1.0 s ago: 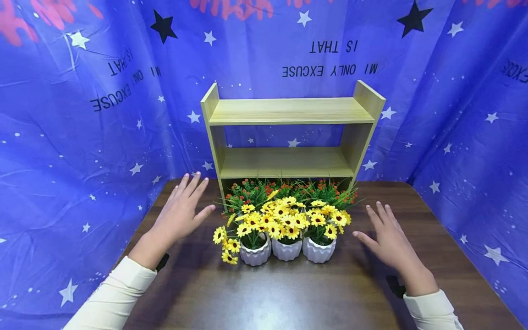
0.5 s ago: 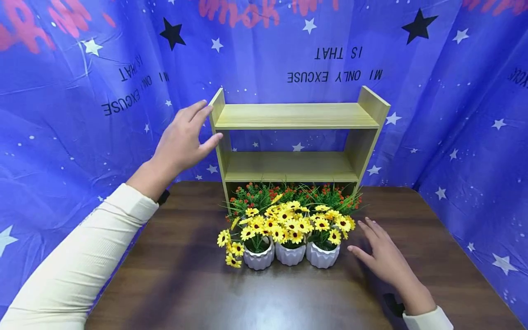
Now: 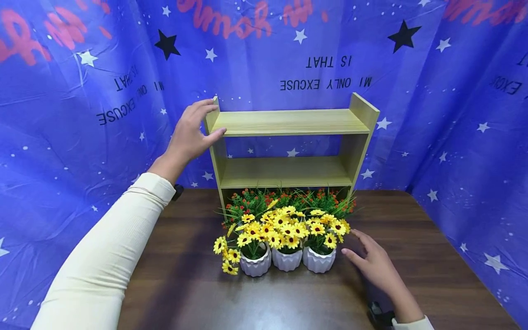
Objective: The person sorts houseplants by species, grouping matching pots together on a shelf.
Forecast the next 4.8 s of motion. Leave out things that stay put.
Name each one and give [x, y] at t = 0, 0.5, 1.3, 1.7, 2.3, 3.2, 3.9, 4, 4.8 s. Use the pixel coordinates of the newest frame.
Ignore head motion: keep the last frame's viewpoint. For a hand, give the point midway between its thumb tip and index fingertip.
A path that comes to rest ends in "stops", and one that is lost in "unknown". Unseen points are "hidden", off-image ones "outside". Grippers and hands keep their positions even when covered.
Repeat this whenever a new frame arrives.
yellow daisies in white ribbed pot: [322, 244] [322, 244] [322, 244] [322, 243] [322, 242] [331, 223] [349, 185] [352, 174] [356, 114]
right hand: [349, 240] [344, 246] [326, 247] [325, 250] [327, 248] [335, 231] [353, 195] [356, 184] [358, 125]

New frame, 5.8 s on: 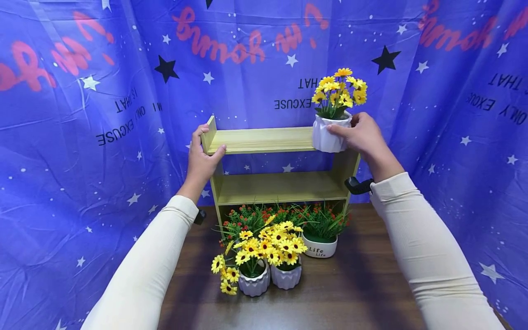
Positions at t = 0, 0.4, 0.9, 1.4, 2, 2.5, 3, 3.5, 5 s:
right hand: [339, 125] [333, 121] [333, 117] [332, 116] [331, 117] [331, 118] [331, 119] [332, 119] [340, 136]

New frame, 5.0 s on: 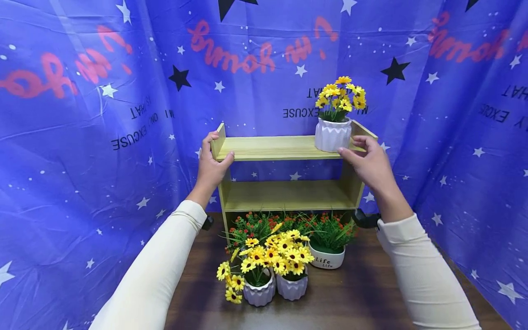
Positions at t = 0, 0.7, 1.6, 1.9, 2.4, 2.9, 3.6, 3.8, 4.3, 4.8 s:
yellow daisies in white ribbed pot: [292, 269] [292, 269] [292, 269] [292, 269] [292, 269] [292, 269] [293, 266] [293, 267] [297, 251] [305, 224]
right hand: [348, 143] [356, 221] [305, 280] [300, 280] [297, 277] [296, 275] [296, 273] [298, 273] [304, 262] [313, 235]

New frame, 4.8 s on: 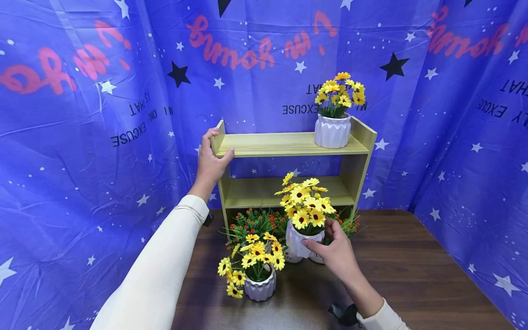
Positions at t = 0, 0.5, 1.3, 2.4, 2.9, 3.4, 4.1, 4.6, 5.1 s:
yellow daisies in white ribbed pot: [304, 220] [306, 195] [308, 145] [294, 121] [291, 118] stops
right hand: [312, 230] [314, 207] [316, 158] [305, 131] [299, 129] [297, 128] stops

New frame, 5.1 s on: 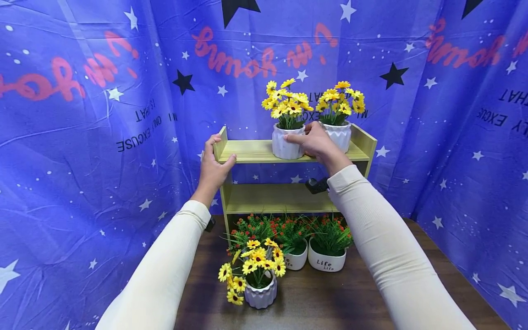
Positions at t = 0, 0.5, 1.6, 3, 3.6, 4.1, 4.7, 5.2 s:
right hand: [296, 132] [295, 133] [296, 134] [299, 134] [313, 207] [300, 249] [288, 278] [282, 286]

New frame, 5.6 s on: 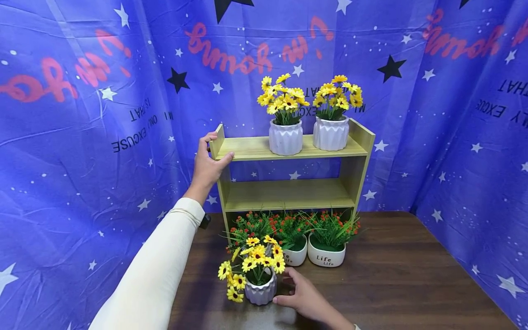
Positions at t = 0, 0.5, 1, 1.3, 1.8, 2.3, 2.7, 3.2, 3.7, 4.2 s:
drooping yellow daisies in white ribbed pot: [257, 272] [257, 272] [255, 272] [255, 273] [251, 274] [250, 273] [252, 267] [262, 245] [267, 225] [262, 184]
right hand: [276, 288] [269, 281] [263, 278] [260, 280] [256, 284] [257, 279] [261, 277] [270, 251] [275, 228] [269, 189]

